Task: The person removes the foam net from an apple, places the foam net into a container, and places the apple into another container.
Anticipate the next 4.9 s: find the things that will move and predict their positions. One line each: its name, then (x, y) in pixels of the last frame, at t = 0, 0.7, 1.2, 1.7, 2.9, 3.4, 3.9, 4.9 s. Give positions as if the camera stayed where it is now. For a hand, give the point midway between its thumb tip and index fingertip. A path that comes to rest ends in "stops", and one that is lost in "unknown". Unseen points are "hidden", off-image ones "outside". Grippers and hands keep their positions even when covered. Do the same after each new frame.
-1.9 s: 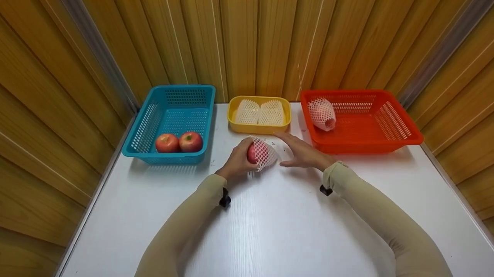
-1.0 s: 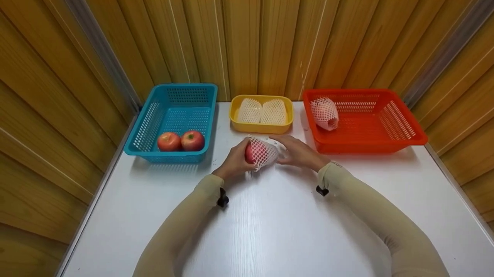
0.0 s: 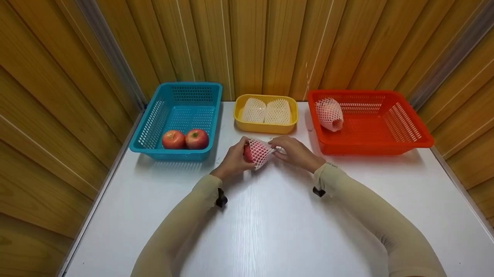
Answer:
red apple: (252, 153) (247, 155) (244, 157) stops
white foam net: (261, 152) (262, 152) (264, 150) (265, 148) (268, 128) (268, 112) (269, 98) (279, 102)
right hand: (275, 153) (279, 152) (281, 146) (280, 141) (280, 132) (278, 120) (281, 104) (287, 105)

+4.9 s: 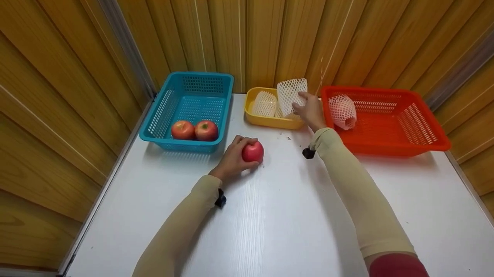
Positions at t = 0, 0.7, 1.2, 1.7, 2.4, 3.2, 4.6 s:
red apple: (252, 152) (253, 152) (253, 151) (253, 151) (253, 152) (255, 151) (251, 132)
left hand: (262, 154) (261, 154) (262, 154) (262, 154) (262, 154) (262, 155) (261, 136)
right hand: (299, 100) (295, 107) (295, 112) (287, 110) (286, 117) (286, 116) (274, 121)

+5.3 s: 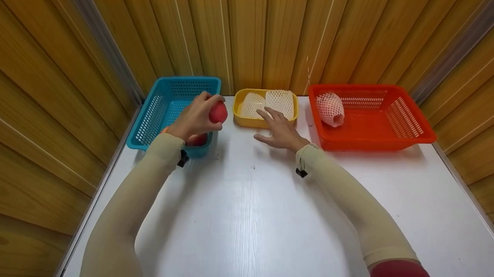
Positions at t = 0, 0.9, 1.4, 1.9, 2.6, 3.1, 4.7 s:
red apple: (218, 113) (195, 103) (193, 104) (194, 106) (197, 110) (198, 111) (202, 120)
left hand: (228, 117) (202, 107) (200, 108) (201, 109) (204, 113) (204, 114) (208, 122)

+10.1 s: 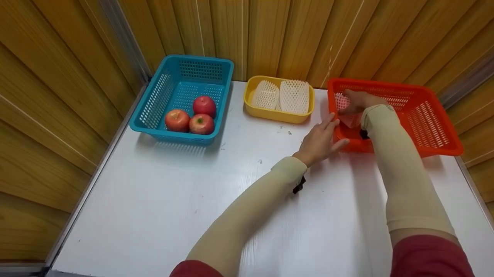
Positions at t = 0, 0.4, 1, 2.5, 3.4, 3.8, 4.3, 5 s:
apple wrapped in foam net: (346, 106) (346, 106) (346, 106) (353, 95) (355, 92) (358, 95) (355, 101) (340, 106)
left hand: (348, 133) (348, 133) (349, 134) (342, 130) (296, 122) (277, 121) (263, 120) (256, 123)
right hand: (343, 105) (343, 105) (344, 106) (353, 94) (358, 93) (361, 96) (358, 104) (342, 108)

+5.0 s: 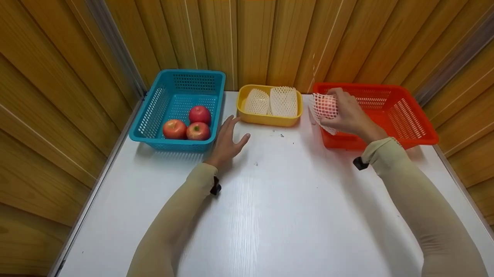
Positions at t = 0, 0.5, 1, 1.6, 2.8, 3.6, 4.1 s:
apple wrapped in foam net: (325, 108) (314, 114) (307, 118) (298, 125) (278, 139) (269, 145) (268, 145)
left hand: (249, 128) (248, 130) (246, 132) (245, 134) (242, 137) stops
right hand: (327, 110) (317, 116) (309, 122) (300, 127) (278, 140) (268, 146) (270, 147)

